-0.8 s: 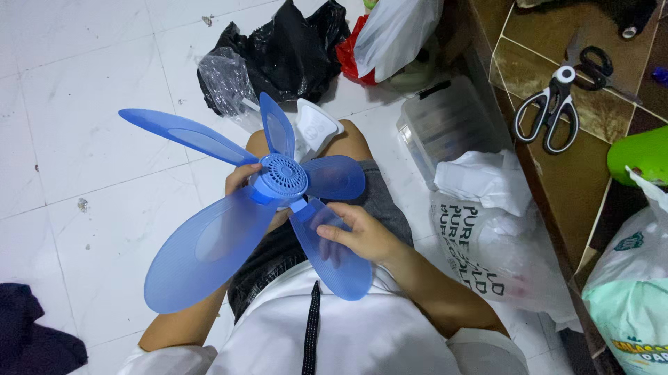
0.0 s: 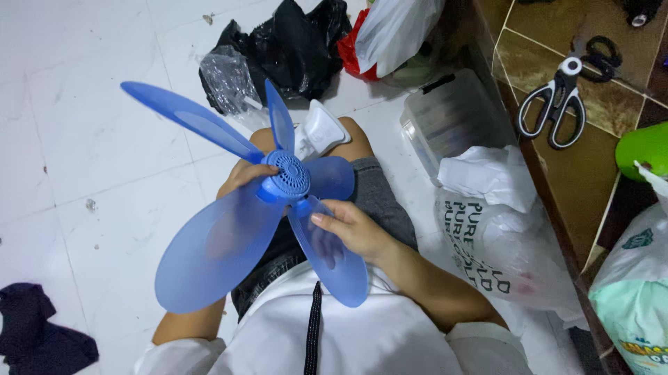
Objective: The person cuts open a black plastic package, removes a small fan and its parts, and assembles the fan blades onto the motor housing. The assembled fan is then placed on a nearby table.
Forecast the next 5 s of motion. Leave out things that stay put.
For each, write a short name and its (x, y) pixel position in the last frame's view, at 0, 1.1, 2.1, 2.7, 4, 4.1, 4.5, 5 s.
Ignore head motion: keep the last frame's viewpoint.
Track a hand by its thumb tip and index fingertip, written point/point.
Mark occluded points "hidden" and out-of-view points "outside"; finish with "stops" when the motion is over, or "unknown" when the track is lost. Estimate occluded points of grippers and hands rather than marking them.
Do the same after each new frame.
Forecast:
small white clip fan with blue blades: (284, 178) (304, 179) (287, 24) outside outside outside outside outside
left hand: (290, 203)/(274, 171) (291, 172)/(266, 150) (290, 72)/(270, 54) (420, 39)/(392, 4) outside outside outside outside
right hand: (314, 218)/(311, 230) (325, 210)/(321, 215) (430, 90)/(400, 102) (372, 149)/(380, 138) (583, 56)/outside (588, 56)/outside (568, 60)/outside (544, 64)/outside

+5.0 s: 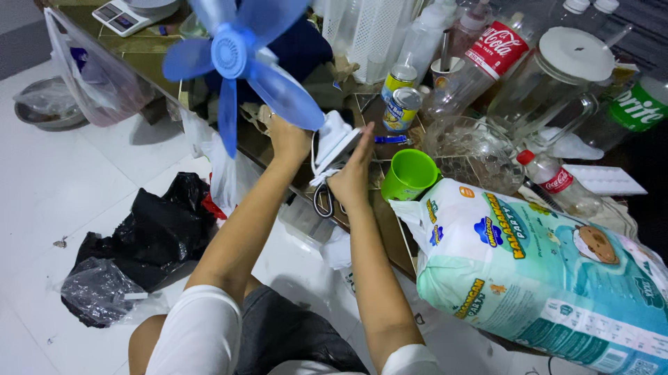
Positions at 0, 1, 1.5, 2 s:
small white clip fan with blue blades: (266, 81) (295, 75) (293, 80) (301, 83)
left hand: (311, 119)/(307, 108) (318, 129)/(327, 98) (313, 144)/(321, 109) (283, 211)/(291, 186)
right hand: (319, 164)/(372, 126) (349, 171)/(388, 136) (346, 194)/(386, 157) (354, 214)/(386, 172)

